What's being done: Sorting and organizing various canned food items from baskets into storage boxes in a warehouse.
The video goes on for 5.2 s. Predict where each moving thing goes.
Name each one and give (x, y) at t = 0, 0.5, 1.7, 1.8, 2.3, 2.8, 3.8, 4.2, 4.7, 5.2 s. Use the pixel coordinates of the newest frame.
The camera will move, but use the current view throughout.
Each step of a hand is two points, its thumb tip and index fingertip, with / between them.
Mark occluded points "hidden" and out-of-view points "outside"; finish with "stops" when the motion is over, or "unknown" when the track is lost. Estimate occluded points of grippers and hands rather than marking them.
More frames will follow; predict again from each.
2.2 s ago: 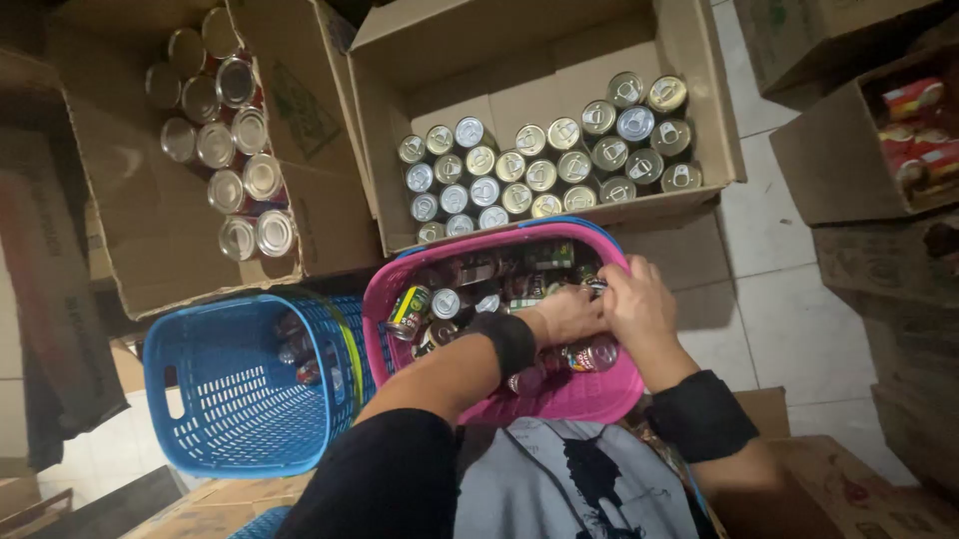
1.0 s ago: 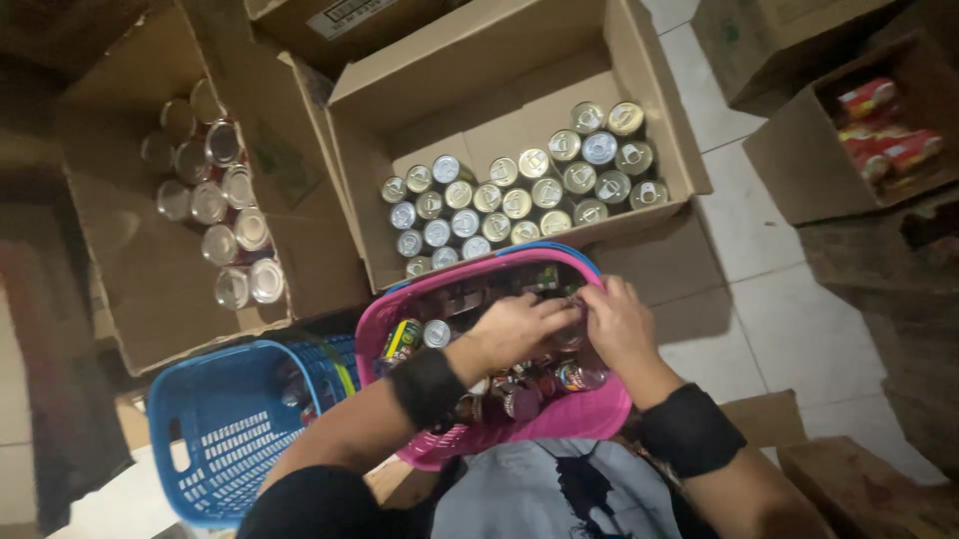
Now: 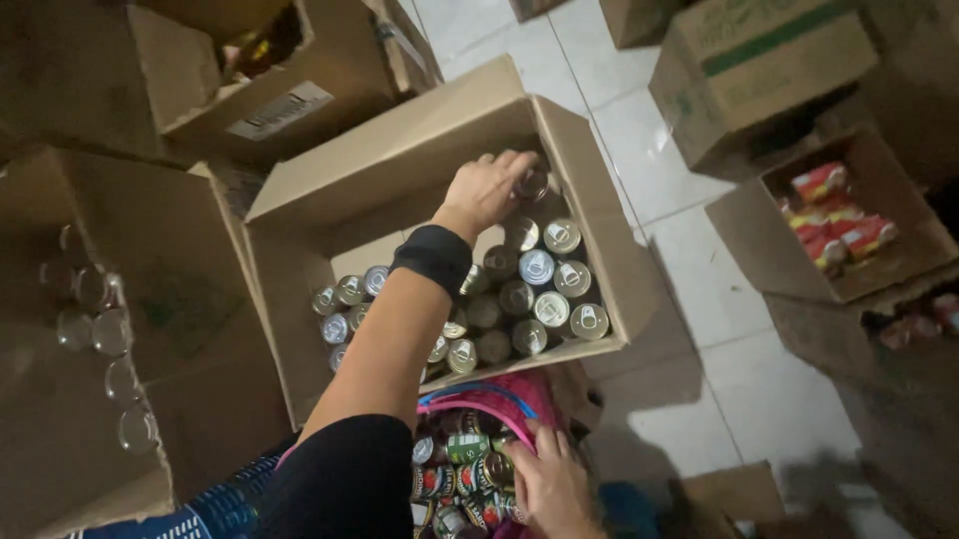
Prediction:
dark-label can with gold lid: (530, 183) (548, 175) (517, 165) (527, 160) (566, 195) stops
small pull-tab can: hidden hidden hidden hidden (474, 224) (510, 228) (512, 218) stops
left hand: (512, 198)/(531, 157) (554, 197)/(544, 159) (517, 188)/(513, 150) (527, 184)/(519, 142) (488, 202)/(472, 209) (514, 198)/(486, 180) (457, 423)/(448, 396) (474, 461)/(470, 419) (514, 420)/(519, 408) (512, 424)/(524, 417)
right hand: (521, 470)/(511, 447) (516, 481)/(500, 451) (517, 472)/(505, 443) (517, 473)/(507, 445) (518, 461)/(509, 437) (528, 452)/(519, 439) (573, 474)/(560, 444) (566, 466)/(554, 437) (536, 501)/(534, 460) (518, 497)/(522, 469)

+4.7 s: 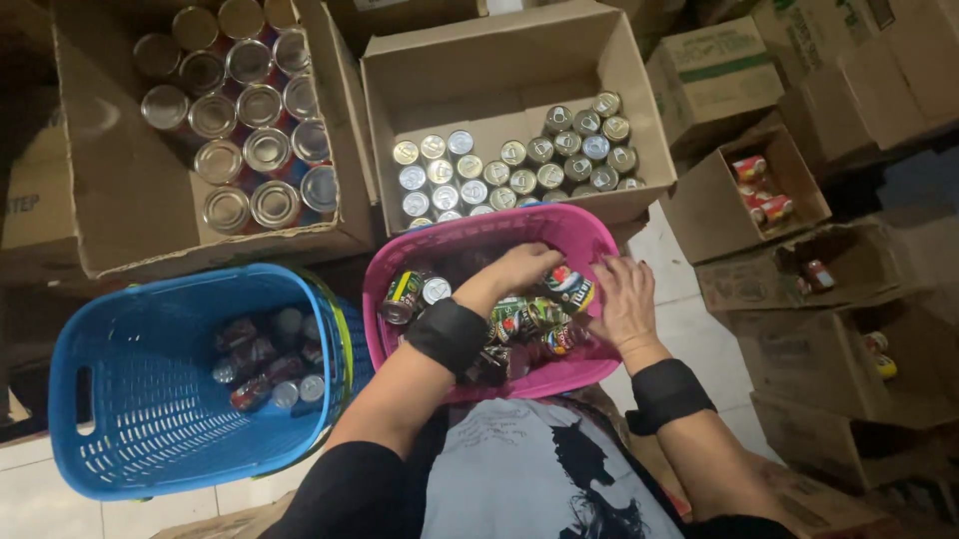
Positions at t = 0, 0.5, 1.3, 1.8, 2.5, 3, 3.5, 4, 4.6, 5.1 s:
sardine can with tomato label: (568, 286) (570, 281) (505, 128) (506, 107) (496, 137) (502, 135) (502, 134) (509, 149) (497, 148) (485, 148)
left hand: (560, 257)/(552, 263) (554, 264)/(557, 268) (506, 116)/(513, 125) (506, 129)/(495, 97) (496, 155)/(495, 150) (497, 124)/(491, 117) (501, 136)/(492, 129) (500, 145)/(497, 138) (591, 115)/(600, 71) (528, 289)/(530, 282)
right hand: (577, 315)/(593, 264) (571, 302)/(588, 264) (582, 311)/(601, 267) (595, 309)/(607, 268) (593, 306)/(600, 273) (587, 320)/(594, 285) (590, 314)/(595, 284) (595, 317)/(598, 286) (596, 305)/(597, 280) (606, 292)/(623, 260)

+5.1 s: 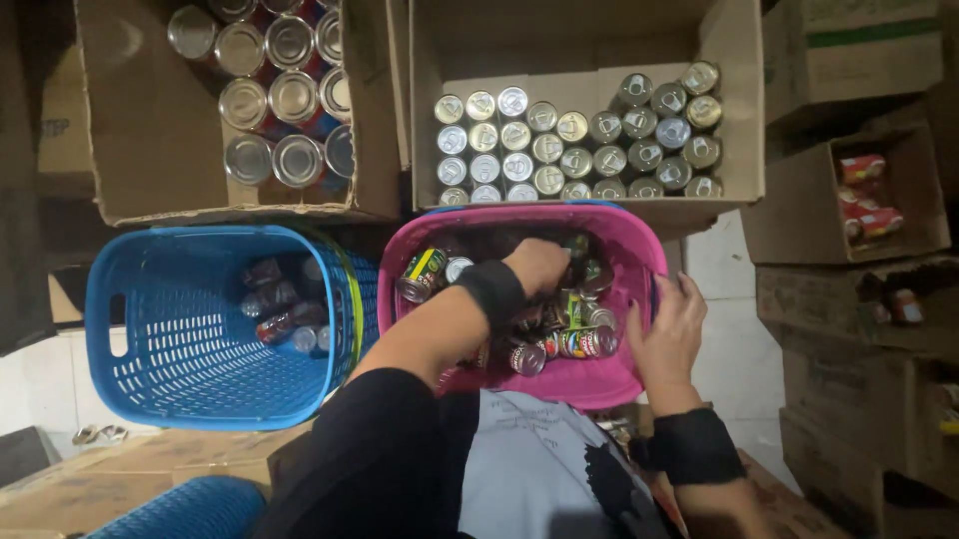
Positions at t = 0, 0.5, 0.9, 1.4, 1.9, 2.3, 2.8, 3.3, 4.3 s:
small can with silver lid: (593, 343) (605, 341) (624, 316) (612, 225) (601, 80) (612, 95) stops
left hand: (553, 275)/(557, 268) (593, 351)/(602, 328) (613, 342)/(610, 312) (544, 254)/(523, 207) (504, 229)/(481, 208) (508, 218)/(482, 203) (511, 203)/(504, 197) (518, 202)/(503, 194) (503, 191)/(487, 188)
right hand: (634, 304)/(661, 275) (637, 302)/(662, 272) (624, 322)/(644, 291) (629, 204)/(637, 181) (611, 83)/(618, 52) (619, 112)/(605, 99) (556, 269)/(546, 255) (524, 269)/(531, 258) (579, 29)/(593, 14)

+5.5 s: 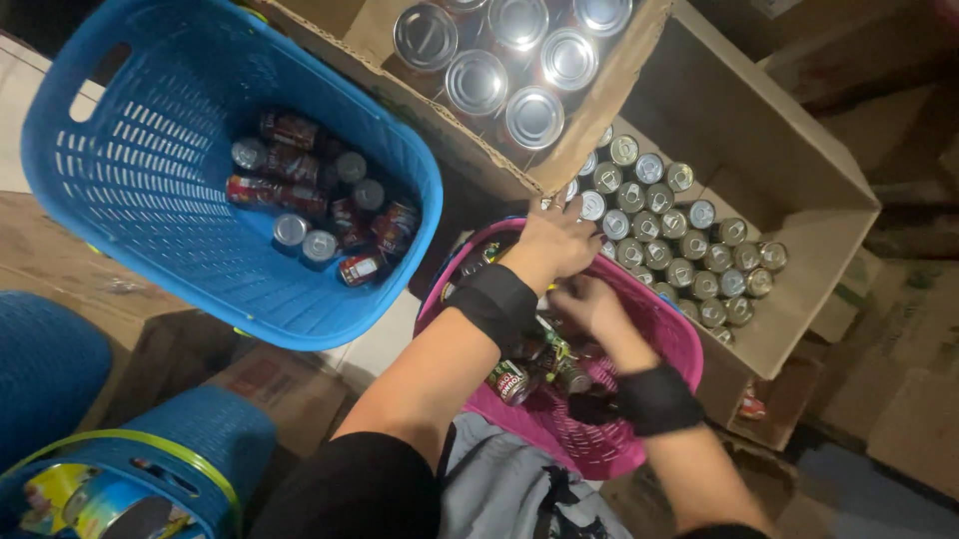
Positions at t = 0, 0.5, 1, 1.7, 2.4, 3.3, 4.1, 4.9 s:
green can with silver lid: (560, 292) (699, 254) (728, 172) (722, 177) stops
green sardine can with red lid: hidden hidden hidden hidden hidden (560, 309) (668, 301) (764, 206)
green sardine can with gold lid: hidden hidden hidden hidden hidden (578, 361) (658, 366) (755, 268)
left hand: (597, 243)/(589, 229) (602, 242)/(590, 227) (597, 246)/(586, 225) (595, 247)/(591, 234) (613, 250)/(601, 236) (612, 245)/(600, 223) (654, 274)/(647, 233) (641, 242)/(626, 197)
right hand: (551, 292)/(554, 284) (743, 255)/(719, 266) (726, 174)/(755, 167) (638, 308)/(634, 292) (523, 326)/(525, 282) (573, 309)/(569, 295) (699, 299)/(654, 316) (764, 231)/(787, 186)

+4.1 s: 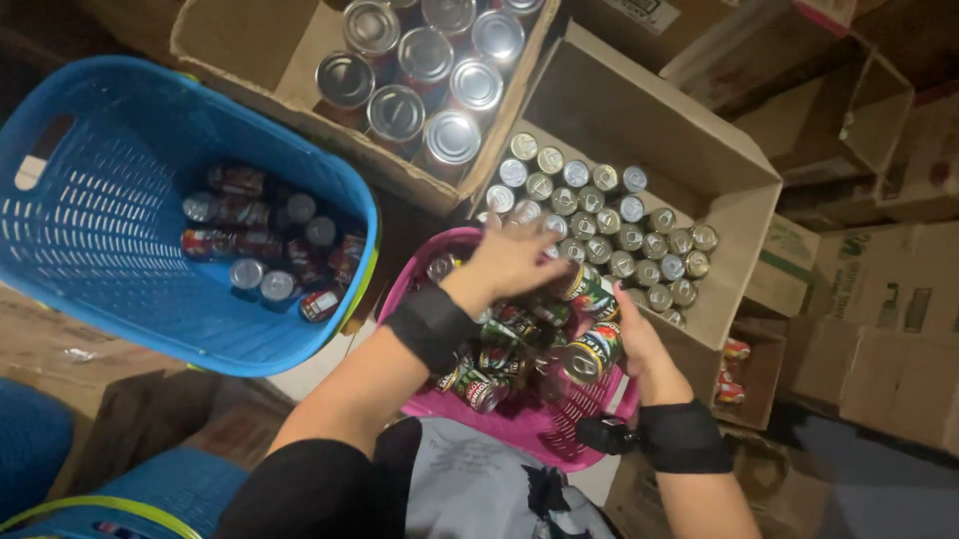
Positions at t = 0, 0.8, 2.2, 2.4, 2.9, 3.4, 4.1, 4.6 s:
green sardine can with red lid: (589, 292) (650, 195) (566, 129) stops
green sardine can with gold lid: (590, 353) (647, 250) hidden (535, 112) stops
red-label can: hidden hidden hidden hidden hidden hidden (531, 272) (354, 218)
left hand: (563, 268)/(555, 233) (550, 241)/(531, 203) (533, 235)/(512, 219) (532, 242)/(512, 222) (478, 228)/(480, 220) (465, 272)/(480, 213) (470, 265)/(487, 209) (450, 207)/(438, 186)
right hand: (618, 286)/(584, 309) (653, 215)/(665, 174) (560, 127)/(572, 97) (582, 176)/(576, 156) (505, 326)/(504, 308) (465, 321)/(474, 285) (506, 309)/(516, 260) (338, 246)/(299, 204)

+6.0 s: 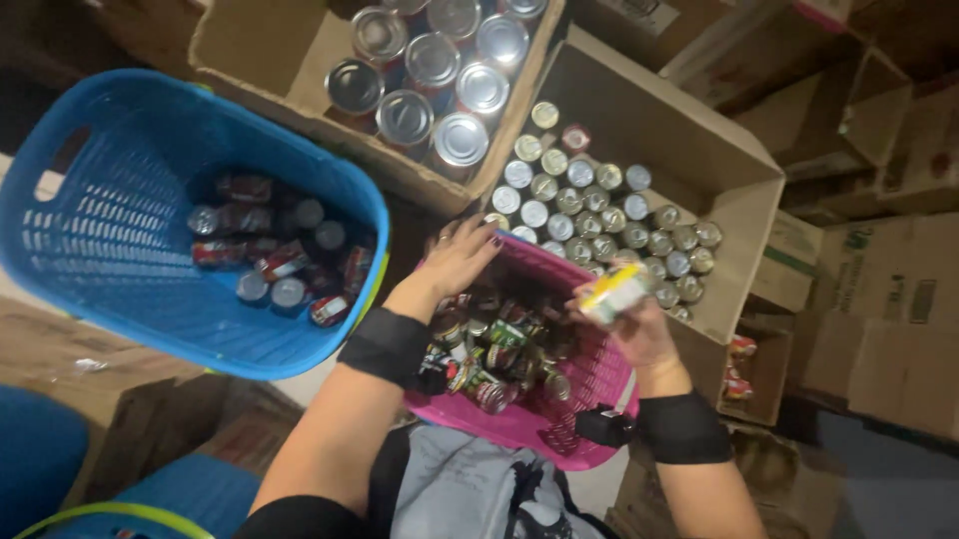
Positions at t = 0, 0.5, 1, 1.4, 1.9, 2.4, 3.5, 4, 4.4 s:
can with yellow strip: (616, 293) (721, 262) (715, 229) (674, 194) stops
dark sardine can with white lettering: hidden hidden hidden hidden hidden (477, 337) (540, 303) (542, 298) (691, 274)
green sardine can: hidden hidden hidden hidden hidden hidden (501, 380) (589, 334) (729, 319)
left hand: (495, 248)/(495, 225) (495, 252)/(493, 222) (509, 266)/(503, 223) (513, 275)/(499, 229) (528, 282)/(508, 234) (539, 280)/(519, 236) (523, 310)/(544, 275) (526, 315)/(544, 273) (672, 291)/(701, 256)
right hand: (624, 304)/(607, 268) (725, 264)/(742, 248) (713, 233)/(739, 221) (665, 193)/(680, 175) (647, 268)/(648, 246) (467, 355)/(465, 339) (496, 400)/(514, 374) (602, 357)/(612, 311) (718, 330)/(739, 304)

